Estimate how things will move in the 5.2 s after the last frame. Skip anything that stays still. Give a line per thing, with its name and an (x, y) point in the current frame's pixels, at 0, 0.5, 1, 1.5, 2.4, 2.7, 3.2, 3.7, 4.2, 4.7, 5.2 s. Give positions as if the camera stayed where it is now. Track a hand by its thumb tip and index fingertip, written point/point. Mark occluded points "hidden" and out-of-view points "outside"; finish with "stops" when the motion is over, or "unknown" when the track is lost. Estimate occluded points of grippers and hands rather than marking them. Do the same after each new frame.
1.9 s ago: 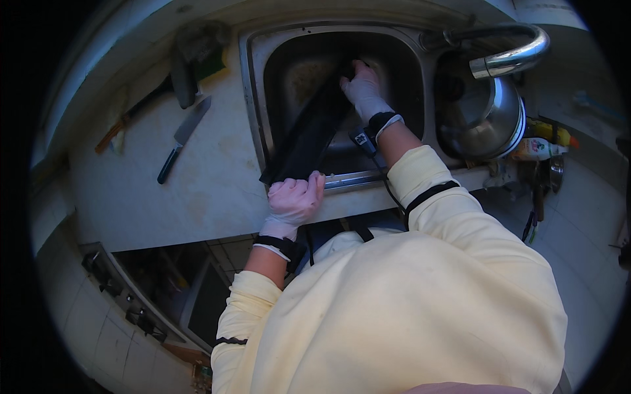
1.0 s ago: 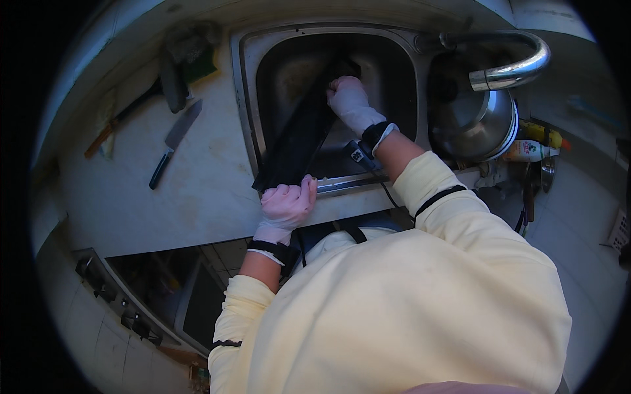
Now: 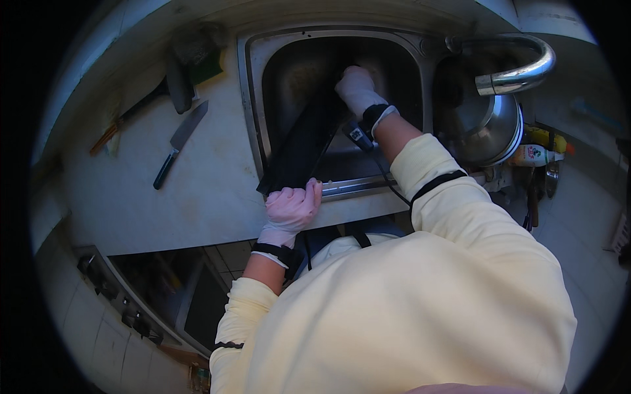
small dark scouring pad: (335, 89) (337, 85) (332, 99) (337, 91) (345, 75) (346, 75) (342, 99) (353, 83) (343, 107) (352, 81) (343, 108)
right hand: (333, 92)/(338, 87) (333, 92)/(338, 87) (330, 101)/(334, 96) (333, 92)/(338, 88) (332, 90)/(336, 87) (336, 94)/(341, 91) (340, 100)/(344, 94) (346, 95)/(350, 92) (343, 105)/(346, 99) (346, 99)/(349, 91) (345, 103)/(347, 98)

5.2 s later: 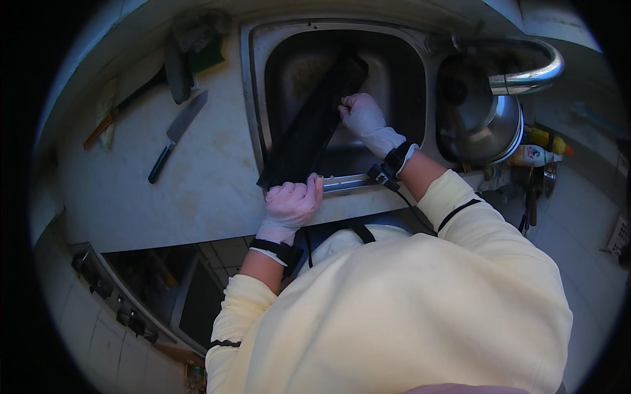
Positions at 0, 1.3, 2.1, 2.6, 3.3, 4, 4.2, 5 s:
small dark scouring pad: (343, 102) (350, 86) (358, 80) (350, 94) (351, 90) (350, 90) (352, 87) (357, 75)
right hand: (345, 98)/(348, 93) (346, 95)/(349, 90) (349, 95)/(351, 89) (350, 93)/(353, 89) (350, 90)/(354, 87) (347, 92)/(350, 87) (349, 91)/(353, 87) (355, 87)/(357, 81)

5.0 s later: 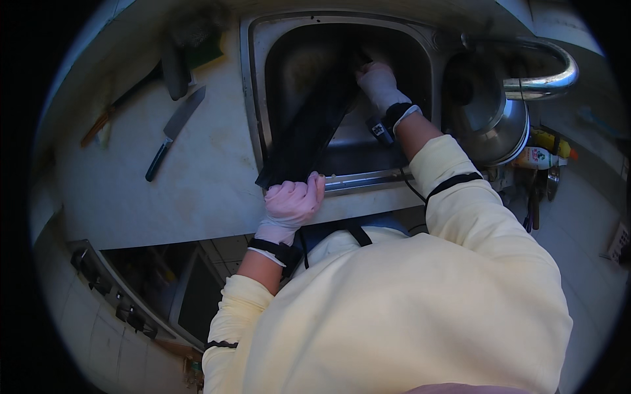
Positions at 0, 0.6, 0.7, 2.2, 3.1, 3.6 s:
small dark scouring pad: (360, 71) (368, 88) (370, 86) (356, 94) (358, 83) (362, 76)
right hand: (358, 83)/(360, 77) (367, 94)/(370, 78) (369, 92)/(372, 77) (354, 96)/(360, 95) (354, 91)/(361, 88) (354, 84)/(361, 82)

